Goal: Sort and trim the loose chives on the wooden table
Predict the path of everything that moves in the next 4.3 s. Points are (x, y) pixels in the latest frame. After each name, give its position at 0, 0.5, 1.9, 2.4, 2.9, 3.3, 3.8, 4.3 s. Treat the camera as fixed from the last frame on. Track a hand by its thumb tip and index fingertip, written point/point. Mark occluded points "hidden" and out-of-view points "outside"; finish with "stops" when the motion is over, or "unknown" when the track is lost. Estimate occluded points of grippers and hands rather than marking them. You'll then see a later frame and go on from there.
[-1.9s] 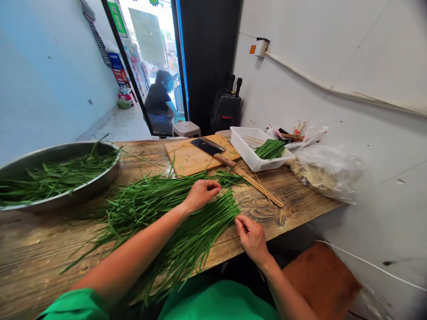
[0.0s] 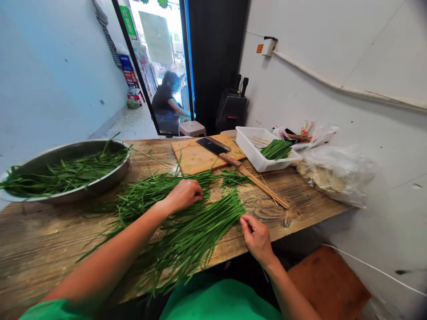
bunch of green chives on a bamboo skewer: (206, 227) (205, 226) (209, 223) (216, 217) (214, 221) (210, 225) (203, 236) (209, 227)
left hand: (199, 197)/(201, 199) (207, 188)/(209, 190) (225, 189)/(227, 190) (221, 194)/(224, 200) (225, 196)/(225, 198) (229, 201)/(228, 199) (231, 202)/(227, 203) (232, 189)/(228, 194)

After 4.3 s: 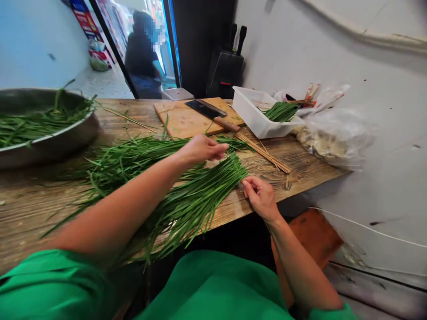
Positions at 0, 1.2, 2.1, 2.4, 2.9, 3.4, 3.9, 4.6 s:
bunch of green chives on a bamboo skewer: (203, 193) (216, 197) (217, 193) (218, 192) (219, 191) (215, 193) (214, 194) (217, 191)
left hand: (229, 150)/(224, 157) (188, 180)/(187, 169) (216, 155)/(214, 155) (230, 154)/(228, 151) (230, 137)/(229, 141) (191, 90)/(188, 91) (181, 156)/(181, 156) (226, 148)/(225, 150)
right hand: (244, 183)/(241, 187) (260, 197)/(261, 202) (256, 188)/(255, 190) (256, 186)/(254, 189) (257, 186)/(254, 189) (256, 187)/(253, 189) (256, 187)/(253, 189) (256, 184)/(252, 188)

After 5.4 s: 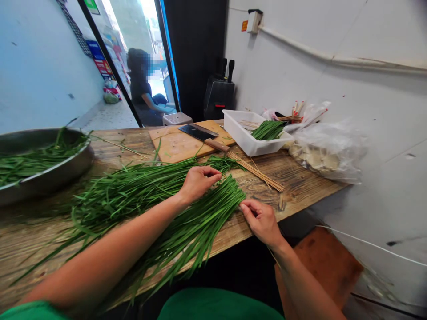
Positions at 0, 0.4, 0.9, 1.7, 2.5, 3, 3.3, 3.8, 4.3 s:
left hand: (221, 175)/(221, 177) (220, 175)/(221, 177) (221, 177)/(222, 177) (182, 187)/(184, 187) (205, 176)/(205, 177) (222, 175)/(221, 175) (223, 175)/(222, 177) (224, 175)/(224, 178) (223, 178)/(226, 176)

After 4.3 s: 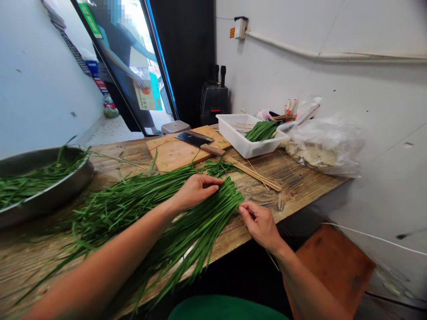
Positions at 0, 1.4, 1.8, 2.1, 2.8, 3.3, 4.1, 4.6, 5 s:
left hand: (217, 183)/(221, 180) (218, 177)/(220, 178) (217, 178)/(219, 180) (218, 179)/(219, 181) (182, 194)/(183, 195) (186, 195)/(186, 197) (170, 222)/(172, 217) (154, 196)/(155, 199) (135, 202)/(146, 198)

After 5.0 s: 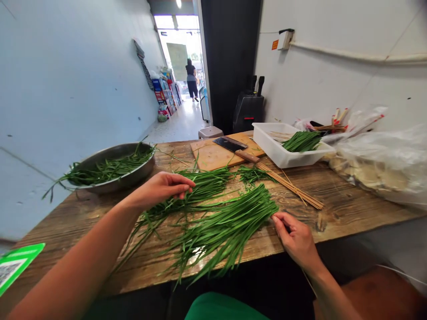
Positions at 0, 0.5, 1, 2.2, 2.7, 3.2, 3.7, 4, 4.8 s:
bunch of green chives on a bamboo skewer: (234, 220) (233, 215) (240, 214) stops
left hand: (190, 189)/(195, 187) (238, 177)/(235, 180) (252, 181)/(249, 181) (254, 181)/(253, 181) stops

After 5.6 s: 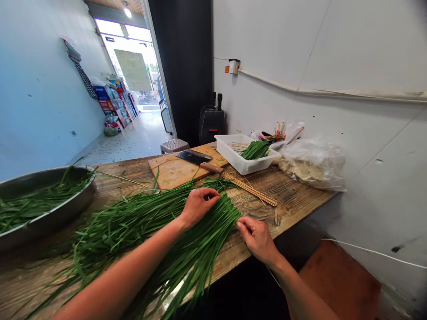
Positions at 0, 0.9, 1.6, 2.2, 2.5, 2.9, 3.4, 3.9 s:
bunch of green chives on a bamboo skewer: (205, 234) (192, 243) (197, 239) (200, 237) (206, 231) (160, 185) (165, 252) (178, 241)
left hand: (218, 196)/(220, 197) (206, 204)/(209, 191) (206, 211)/(209, 203) (189, 198)/(194, 192) (181, 257)/(182, 202) (153, 255)/(157, 258) (49, 309)/(56, 299) (177, 196)/(174, 189)

